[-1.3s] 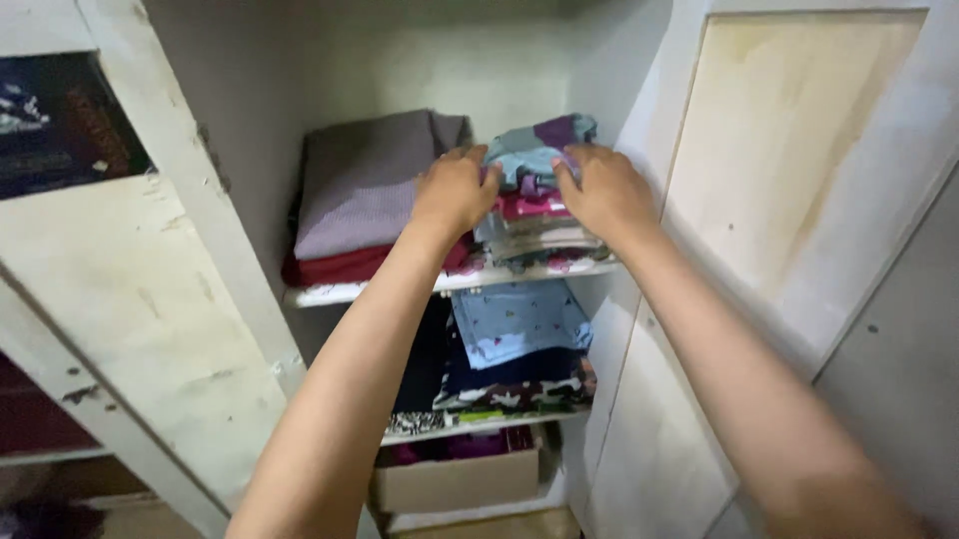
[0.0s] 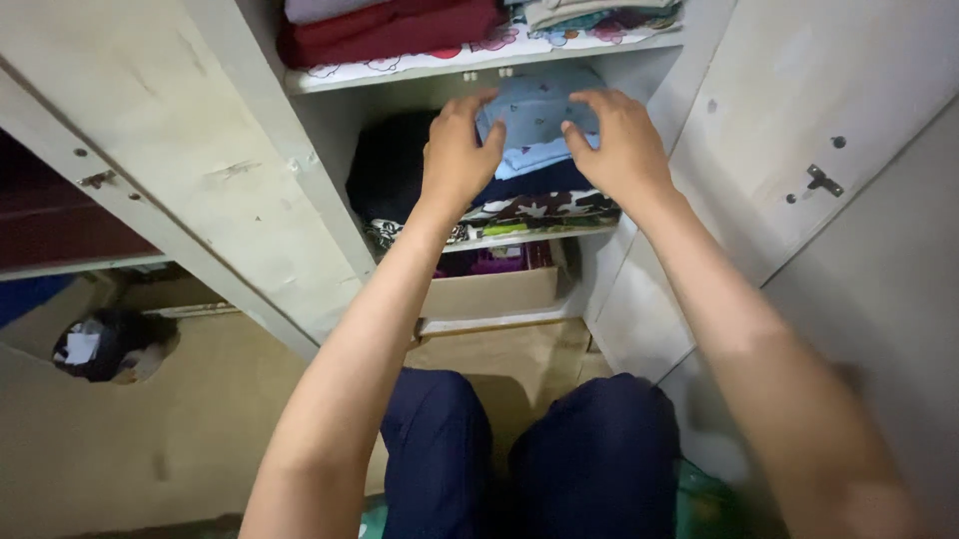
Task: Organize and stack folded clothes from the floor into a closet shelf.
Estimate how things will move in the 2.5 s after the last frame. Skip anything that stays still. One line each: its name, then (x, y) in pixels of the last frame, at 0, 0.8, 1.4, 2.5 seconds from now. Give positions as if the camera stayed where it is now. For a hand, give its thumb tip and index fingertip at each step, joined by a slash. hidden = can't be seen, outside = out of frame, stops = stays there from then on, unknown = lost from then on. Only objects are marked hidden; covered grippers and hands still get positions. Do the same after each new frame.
left hand: (501, 123)/(493, 92) (426, 195)/(421, 178) (463, 213)/(452, 188) (472, 201)/(466, 185)
right hand: (567, 127)/(576, 99) (507, 180)/(510, 154) (506, 192)/(506, 160) (534, 182)/(526, 155)

